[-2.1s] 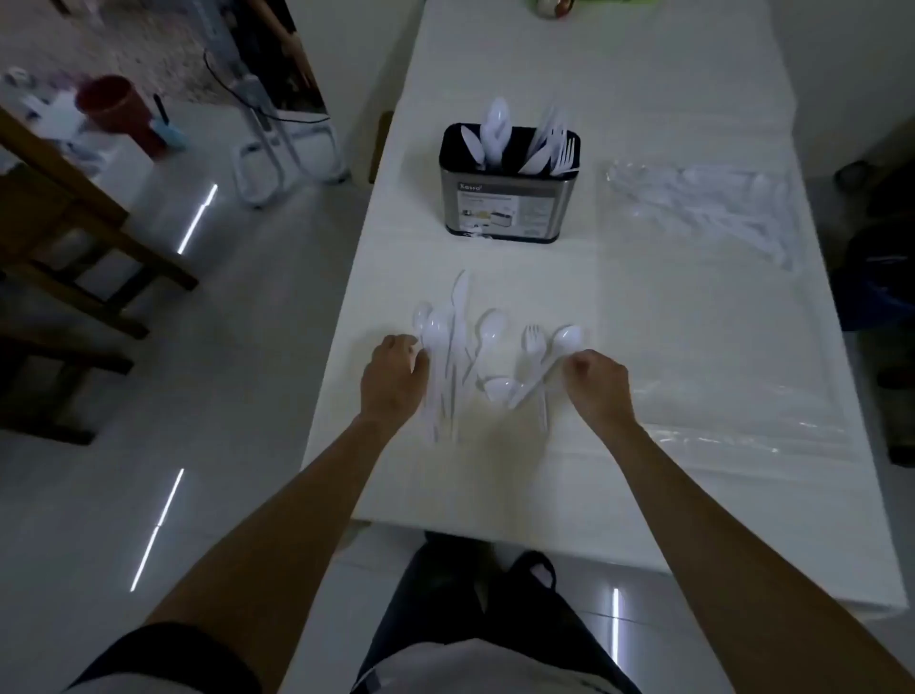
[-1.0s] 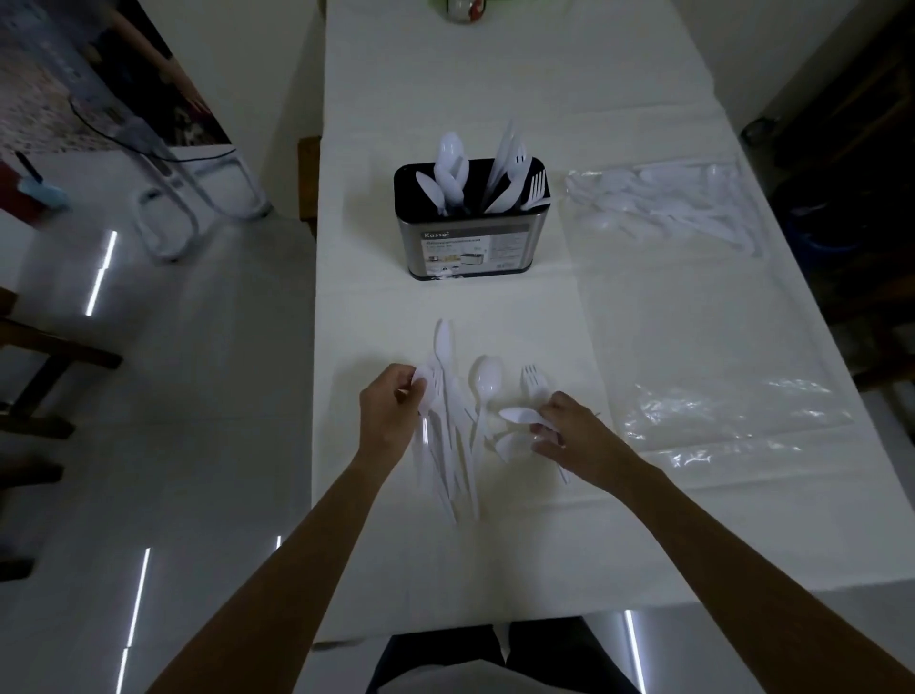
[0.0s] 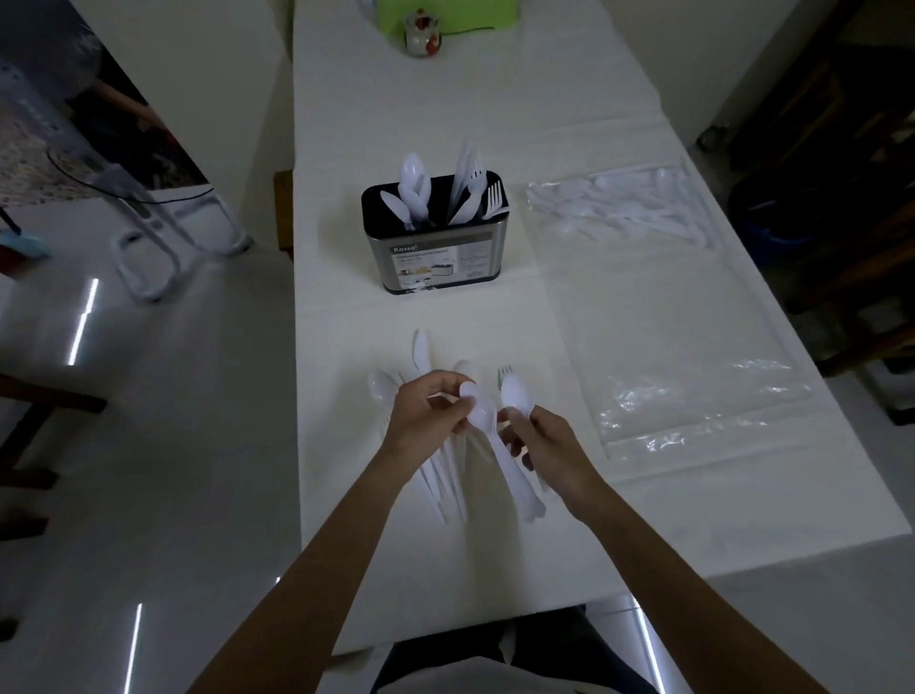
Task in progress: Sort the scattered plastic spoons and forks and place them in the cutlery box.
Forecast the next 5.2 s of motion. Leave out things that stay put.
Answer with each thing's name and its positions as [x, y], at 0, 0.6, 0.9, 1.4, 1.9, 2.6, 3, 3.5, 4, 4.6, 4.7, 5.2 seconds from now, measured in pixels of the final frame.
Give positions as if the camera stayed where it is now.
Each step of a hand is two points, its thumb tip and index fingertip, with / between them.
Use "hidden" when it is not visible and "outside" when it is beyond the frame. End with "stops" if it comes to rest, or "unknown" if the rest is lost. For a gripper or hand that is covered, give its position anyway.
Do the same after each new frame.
white plastic spoon: [526, 422] [532, 455] [528, 440] [573, 429] [553, 410] [523, 420] [555, 415] [538, 429] [502, 441] [484, 466] [483, 456] [485, 436]
white plastic spoon: [499, 446] [527, 450] hidden hidden hidden hidden hidden hidden hidden hidden hidden hidden
white plastic spoon: [392, 405] [392, 405] [392, 405] [392, 405] [392, 405] [392, 405] [387, 401] [380, 396] [447, 432] [484, 466] hidden hidden
left hand: [470, 401]/[474, 391] [497, 401]/[507, 395] [482, 389]/[485, 387] [478, 378]/[462, 376] [490, 373]/[488, 375] [450, 381]/[451, 395] [395, 375]/[370, 396] [371, 381]/[369, 392] [421, 393]/[420, 400] [458, 426]/[465, 409] [454, 419]/[465, 394] [467, 396]/[470, 409]
right hand: [514, 413]/[499, 432] [522, 425]/[491, 452] [530, 444]/[516, 466] [573, 429]/[561, 449] [547, 412]/[537, 431] [525, 414]/[526, 444] [553, 409]/[546, 438] [536, 428]/[521, 452] [494, 443]/[477, 468] [487, 459]/[471, 491] [491, 465]/[476, 481] [498, 458]/[479, 472]

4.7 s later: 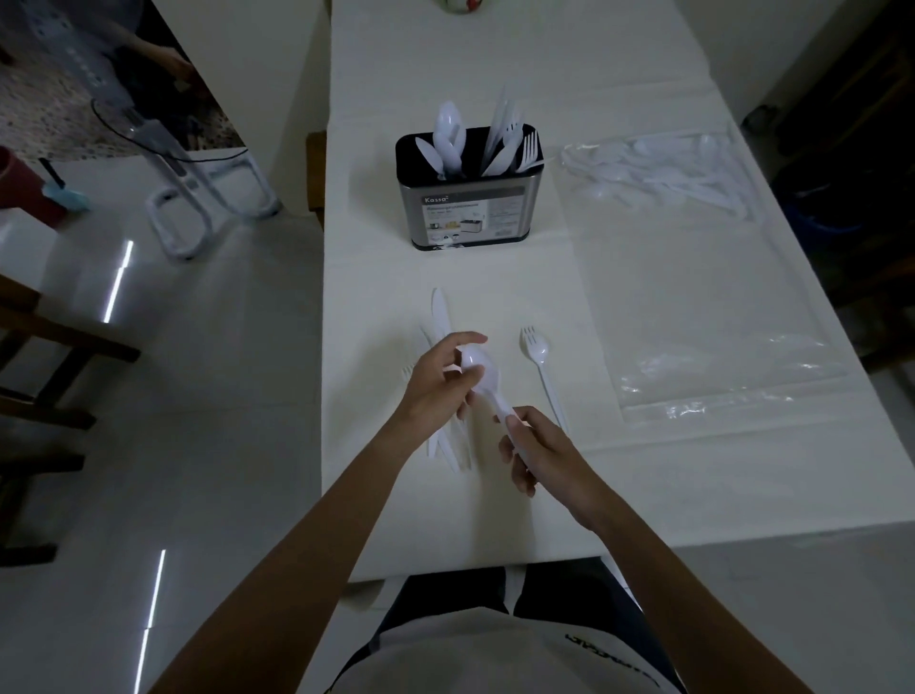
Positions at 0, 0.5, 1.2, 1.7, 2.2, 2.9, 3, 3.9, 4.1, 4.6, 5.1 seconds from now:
white plastic spoon: [502, 405] [505, 387] [411, 130] [439, 99] [446, 142] [457, 159] stops
white plastic knife: [481, 376] [481, 376] [481, 376] [481, 376] [481, 376] [481, 376] [481, 376] [481, 376] [474, 368] [496, 366] [521, 364]
white plastic knife: hidden hidden [436, 379] [436, 379] [436, 379] [436, 379] [436, 379] [436, 379] [436, 379] [420, 369] [419, 323]
left hand: [475, 368]/[488, 345] [490, 347]/[492, 360] [381, 83]/[384, 110] [428, 59]/[428, 76] [449, 135]/[442, 134] [419, 158]/[423, 134] [408, 176]/[411, 152] [423, 333]/[402, 352] [429, 335]/[405, 345] [404, 322]/[405, 345] [407, 279]/[405, 270]
right hand: [509, 413]/[493, 429] [517, 408]/[497, 422] [521, 208]/[554, 161] [512, 186]/[551, 129] [509, 190]/[539, 139] [515, 195]/[536, 150] [521, 211]/[550, 168] [486, 376]/[491, 379] [484, 374]/[494, 376] [504, 372]/[514, 370] [521, 379]/[525, 380]

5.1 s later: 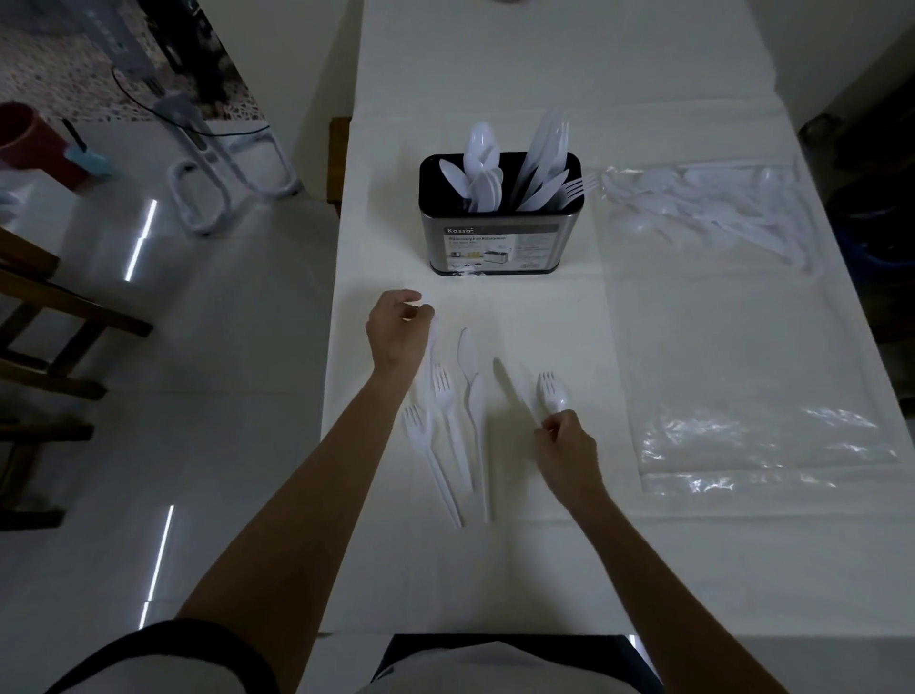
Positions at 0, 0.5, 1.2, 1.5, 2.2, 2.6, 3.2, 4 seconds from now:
white plastic knife: [536, 416] [506, 415] [512, 424] [524, 433] [536, 449] [533, 421] [570, 423] [567, 410]
white plastic knife: [430, 358] [441, 406] [483, 430] [506, 430] [527, 440] hidden hidden hidden
white plastic knife: [480, 444] [488, 430] [508, 420] hidden hidden hidden hidden hidden
white plastic knife: [472, 372] [472, 372] [472, 372] [472, 372] [472, 372] [472, 372] [472, 372] [544, 390]
left hand: [422, 311]/[420, 300] [429, 366]/[424, 357] [478, 391]/[472, 383] [498, 390]/[490, 379] [518, 387]/[522, 367] [516, 369]/[513, 354] [470, 339]/[444, 347] [529, 341]/[524, 353]
right hand: [535, 432]/[539, 432] [489, 425]/[497, 434] [509, 425]/[505, 438] [514, 420]/[499, 439] [531, 436]/[510, 456] [520, 435]/[525, 459] [560, 434]/[572, 460] [551, 402]/[534, 408]

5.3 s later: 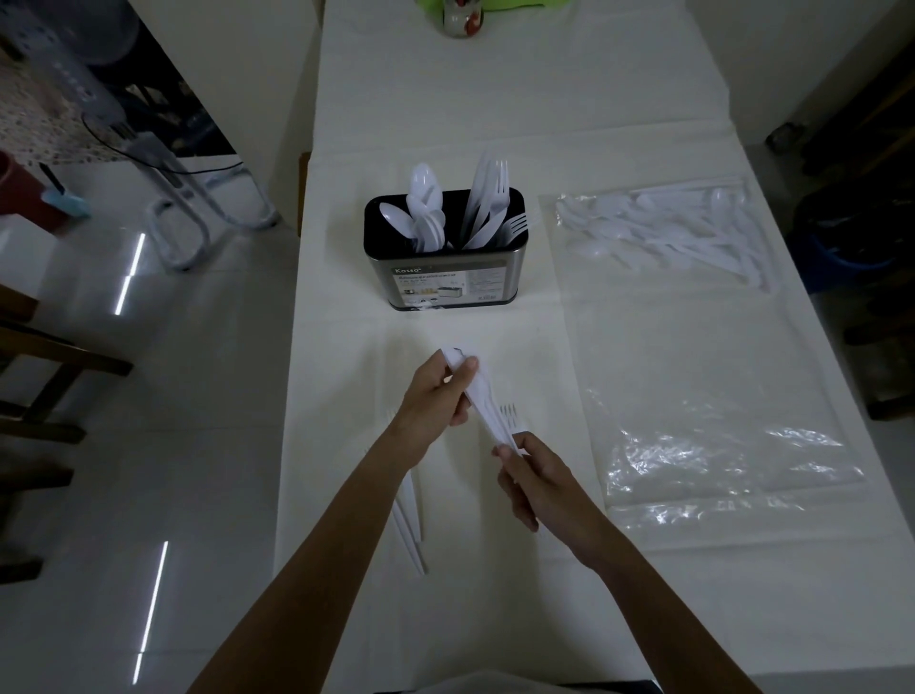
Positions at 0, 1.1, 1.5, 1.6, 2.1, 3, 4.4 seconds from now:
white plastic knife: [490, 415] [483, 372] [471, 332] [448, 284] [425, 130] [453, 199] [451, 195]
white plastic fork: [403, 525] [403, 525] [403, 525] [403, 525] [403, 525] [403, 525] [374, 504]
left hand: [474, 360]/[473, 381] [476, 339]/[483, 346] [460, 298]/[462, 302] [441, 262]/[443, 265] [428, 99]/[413, 117] [463, 200]/[457, 180] [375, 475]/[364, 486]
right hand: [501, 446]/[498, 466] [495, 396]/[471, 441] [522, 354]/[489, 376] [524, 338]/[505, 337] [484, 276]/[510, 224] [487, 281]/[510, 228] [524, 443]/[538, 446]

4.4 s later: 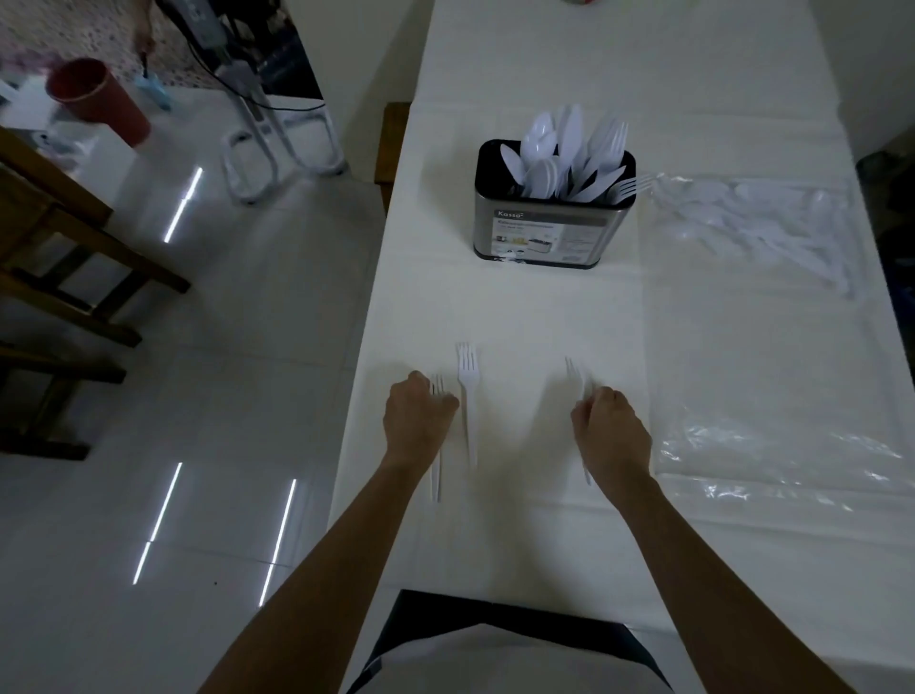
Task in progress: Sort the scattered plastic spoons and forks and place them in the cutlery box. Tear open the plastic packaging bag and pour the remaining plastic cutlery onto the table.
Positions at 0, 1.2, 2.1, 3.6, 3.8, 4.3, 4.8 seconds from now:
white plastic fork: [583, 415] [522, 430] [583, 413] [604, 180] [597, 177] [607, 175] hidden
white plastic fork: [470, 401] [500, 419] hidden hidden hidden hidden hidden
white plastic fork: [436, 429] [481, 422] [577, 407] hidden hidden hidden hidden
left hand: [445, 401]/[434, 408] [484, 383]/[490, 383] [576, 373]/[581, 358] [477, 178]/[483, 164] [476, 176]/[483, 165] [487, 210]/[477, 194] [617, 389]/[612, 371]
right hand: [588, 399]/[599, 406] [501, 421]/[491, 450] [572, 400]/[556, 433] [607, 194]/[622, 195] [615, 174]/[613, 171] [685, 214]/[694, 188] [836, 464]/[842, 441]

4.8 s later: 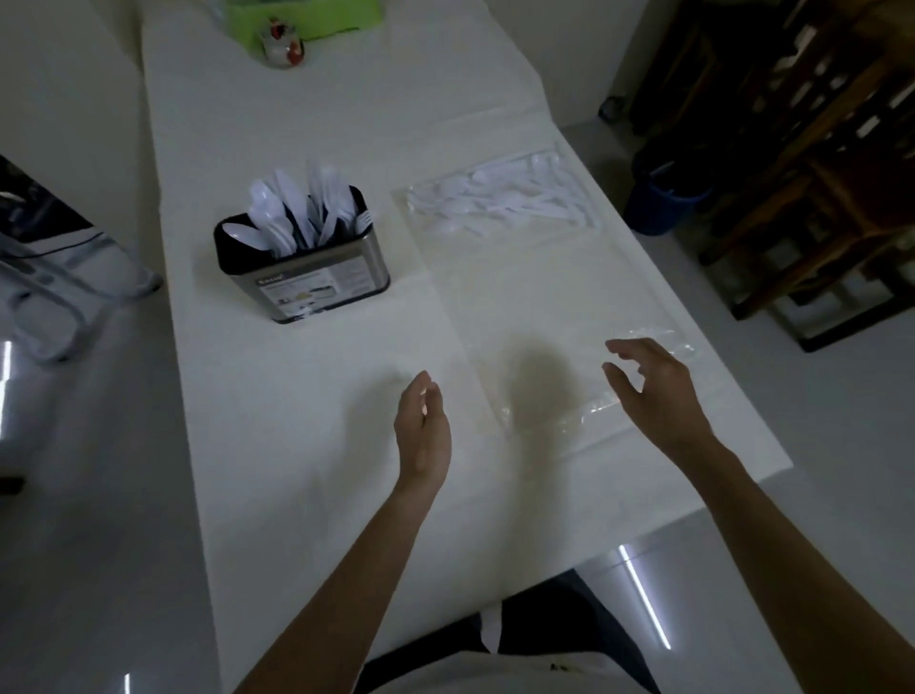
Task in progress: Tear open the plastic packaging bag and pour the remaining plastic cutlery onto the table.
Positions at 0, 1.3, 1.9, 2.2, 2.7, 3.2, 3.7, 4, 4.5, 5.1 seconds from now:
clear plastic bag of cutlery: [540, 283] [533, 304] [505, 374] [488, 377] [490, 378] [505, 380] [495, 360] [484, 359] [487, 356] [508, 352]
left hand: [430, 389]/[426, 373] [515, 427]/[525, 434] [407, 484]/[425, 488] [391, 475]/[399, 486] [387, 479]/[392, 491] [365, 484]/[366, 502] [335, 435]/[337, 449] [332, 421]/[331, 437] [341, 418]/[340, 434] [337, 423]/[338, 431]
right hand: [608, 366]/[607, 346] [626, 330]/[629, 338] [577, 459]/[588, 478] [585, 314]/[597, 329] [554, 234]/[558, 243] [583, 267]/[590, 277] [598, 232]/[601, 247] [592, 221]/[595, 234] [596, 144]/[603, 178] [671, 126]/[658, 156]

